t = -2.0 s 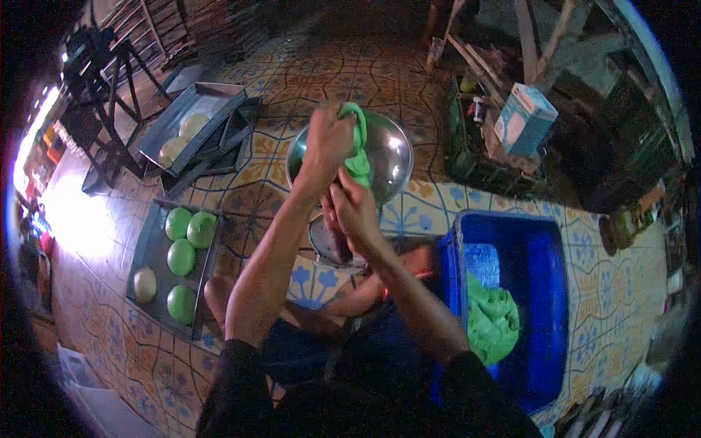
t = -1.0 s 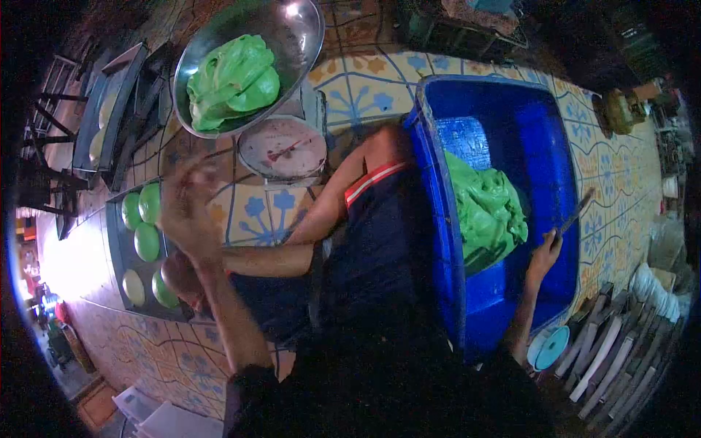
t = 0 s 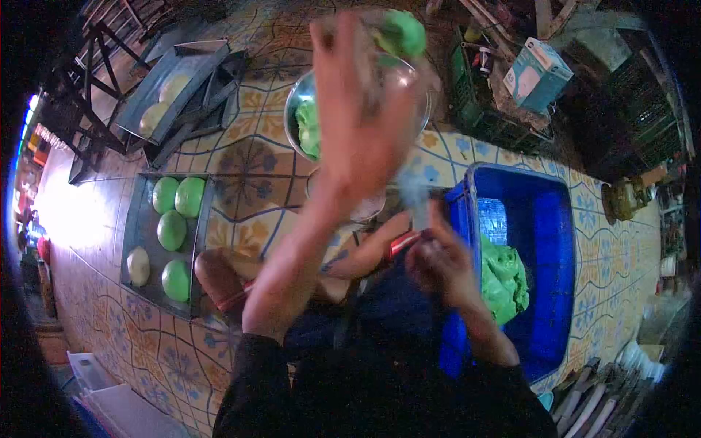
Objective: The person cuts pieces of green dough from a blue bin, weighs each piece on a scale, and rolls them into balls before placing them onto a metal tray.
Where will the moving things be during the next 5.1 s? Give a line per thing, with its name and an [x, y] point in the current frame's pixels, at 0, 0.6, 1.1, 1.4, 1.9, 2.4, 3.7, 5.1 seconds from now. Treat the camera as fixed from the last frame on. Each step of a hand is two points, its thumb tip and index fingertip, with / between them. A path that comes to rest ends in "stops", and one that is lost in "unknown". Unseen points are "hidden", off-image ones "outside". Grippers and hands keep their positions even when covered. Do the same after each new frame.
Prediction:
long kitchen knife: [416, 203] [525, 286] [524, 276] [526, 270] [536, 194] [341, 122] hidden hidden
green dough portion: [308, 126] [308, 126] [308, 126] [308, 126] [308, 126] [350, 119] [336, 123] [323, 255]
left hand: [412, 66]/[396, 38] [310, 206]/[310, 200] [246, 215]/[255, 208] [256, 210]/[267, 205] [327, 137]/[321, 126] [322, 102]/[319, 91] [307, 158]/[297, 142] [273, 239]/[290, 236]
right hand: [423, 250]/[417, 225] [515, 289]/[528, 280] [522, 287]/[528, 272] [519, 285]/[523, 279] [521, 230]/[527, 214] [348, 183]/[352, 155] [494, 215]/[499, 196] [345, 221]/[341, 218]

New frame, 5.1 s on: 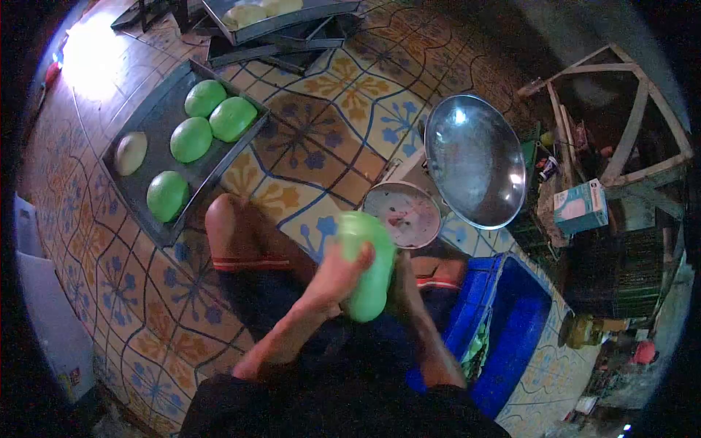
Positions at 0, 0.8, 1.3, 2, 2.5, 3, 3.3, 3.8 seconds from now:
green dough portion: [366, 266] [342, 257] [342, 264] [356, 291] [352, 288] [335, 227] [272, 148] [161, 127]
left hand: [360, 239]/[363, 239] [324, 229]/[346, 220] [335, 238]/[344, 227] [349, 249]/[354, 243] [326, 250]/[332, 223] [291, 251]/[274, 215] [188, 207]/[165, 176] [200, 223]/[219, 197]
right hand: [402, 247]/[390, 238] [422, 248]/[380, 244] [406, 241]/[389, 247] [368, 270]/[375, 260] [350, 278]/[352, 260] [296, 223]/[310, 164] [228, 100]/[219, 94] [218, 184]/[214, 163]

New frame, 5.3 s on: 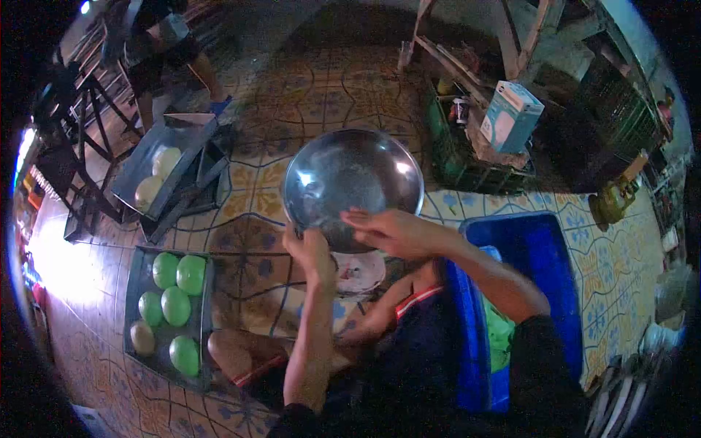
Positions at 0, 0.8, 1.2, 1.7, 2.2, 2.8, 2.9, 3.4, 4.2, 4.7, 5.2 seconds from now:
long kitchen knife: hidden hidden hidden [564, 299] [541, 284] [603, 321] [601, 310] [545, 303] [522, 305] [481, 257] [499, 265]
green dough portion: hidden hidden hidden hidden hidden hidden hidden [533, 278] [550, 228] [381, 157] [335, 199]
large green dough mass: [498, 334] [498, 334] [498, 334] [498, 334] [498, 334] [461, 324] [465, 323] [500, 337] [502, 321] [506, 306] [506, 306]
left hand: [313, 219]/[296, 198] [302, 218]/[292, 206] [281, 233]/[269, 223] [500, 248]/[500, 241] [546, 342]/[541, 335] [527, 334]/[527, 321] [530, 328]/[528, 319] [564, 266]/[561, 256] [600, 213]/[596, 184] [413, 150]/[432, 95] [318, 216]/[321, 182]
right hand: [360, 236]/[350, 220] [339, 240]/[313, 232] [357, 242]/[349, 240] [520, 324]/[499, 295] [537, 301]/[538, 298] [589, 337]/[592, 333] [586, 334]/[593, 327] [518, 341]/[524, 325] [490, 327]/[495, 308] [478, 289]/[479, 271] [494, 302]/[496, 285]

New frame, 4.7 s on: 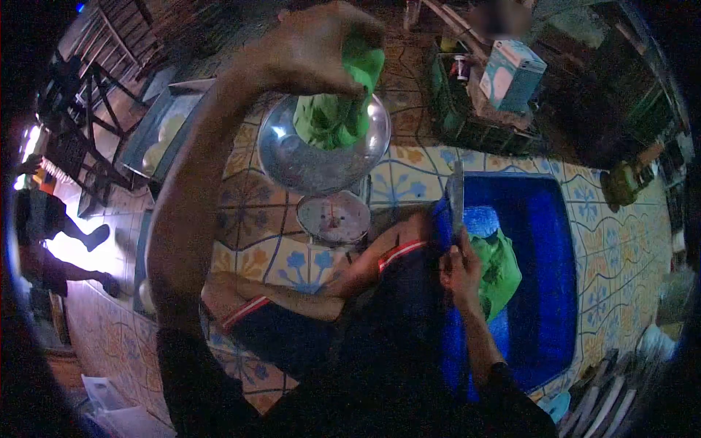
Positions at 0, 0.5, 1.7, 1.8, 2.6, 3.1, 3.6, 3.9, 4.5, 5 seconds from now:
long kitchen knife: [458, 208] [482, 221] [559, 282] [557, 278] [479, 228] [480, 234] [478, 245] [492, 218] [305, 194] [355, 191]
green dough portion: [340, 101] [313, 146] [318, 151] [318, 151] [318, 151] [318, 151] [318, 151] [318, 151] [326, 151] [320, 153]
left hand: [353, 89]/[375, 37] [290, 161]/[294, 130] [513, 264]/[513, 244] [506, 268]/[505, 250] [480, 211]/[463, 167] [240, 117]/[229, 117] [213, 159]/[222, 159] [303, 150]/[296, 136] [295, 116]/[292, 117] [355, 297]/[369, 257]
right hand: [454, 243]/[460, 225] [474, 260]/[480, 243] [543, 302]/[552, 293] [541, 301]/[550, 291] [480, 256]/[479, 235] [477, 269]/[482, 252] [475, 274]/[481, 259] [481, 255]/[488, 235] [304, 209]/[298, 192] [397, 238]/[367, 221]

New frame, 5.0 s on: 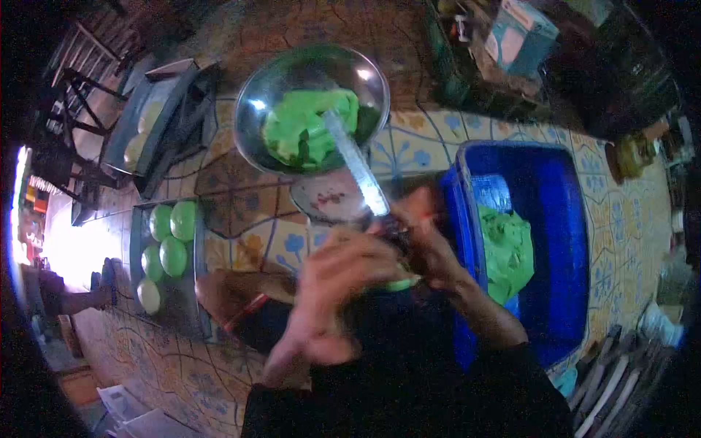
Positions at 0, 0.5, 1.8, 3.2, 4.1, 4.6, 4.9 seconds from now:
long kitchen knife: [359, 175] [537, 244] hidden hidden hidden hidden hidden
green dough portion: [309, 126] [309, 126] [334, 203] [320, 259] [256, 247] [187, 310] [187, 310]
left hand: [371, 324]/[385, 264] [302, 237]/[303, 229] [234, 257]/[244, 220] [247, 264]/[263, 238] [205, 285]/[190, 280] [147, 360]/[142, 356] [228, 322]/[234, 310]
right hand: [415, 231]/[374, 206] [534, 253]/[539, 247] [328, 157]/[293, 150] [280, 244]/[290, 241] [182, 282]/[177, 230] [154, 325]/[145, 305] [185, 308]/[178, 280]

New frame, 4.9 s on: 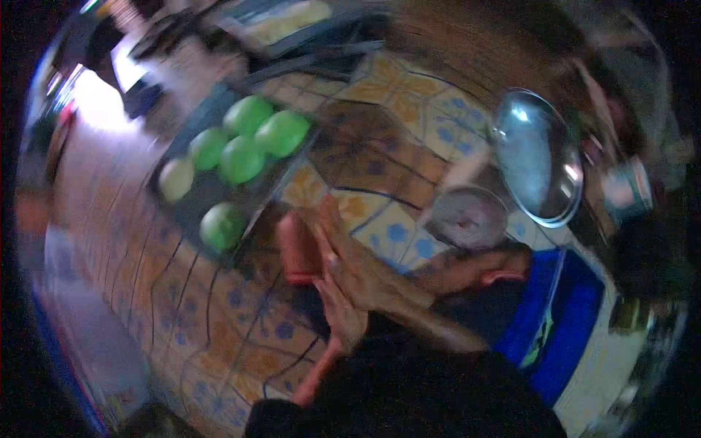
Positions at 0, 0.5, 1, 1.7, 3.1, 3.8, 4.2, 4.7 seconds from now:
long kitchen knife: hidden [551, 319] [580, 338] [584, 367] [552, 328] [541, 295] [576, 282] [573, 279]
green dough portion: hidden hidden hidden hidden [620, 319] [679, 261] [577, 171] [550, 168]
large green dough mass: [541, 332] [541, 332] [544, 335] [522, 332] [556, 341] [555, 316] stops
left hand: [310, 277]/[313, 264] [518, 311]/[514, 309] [545, 373]/[554, 364] [552, 342]/[553, 339] [626, 325]/[637, 301] unknown
right hand: [334, 254]/[324, 208] [545, 346]/[553, 343] [569, 360]/[575, 355] [564, 389]/[570, 385] [548, 339]/[559, 327] [520, 340]/[527, 323] [560, 309]/[567, 295] [551, 310]/[563, 298]

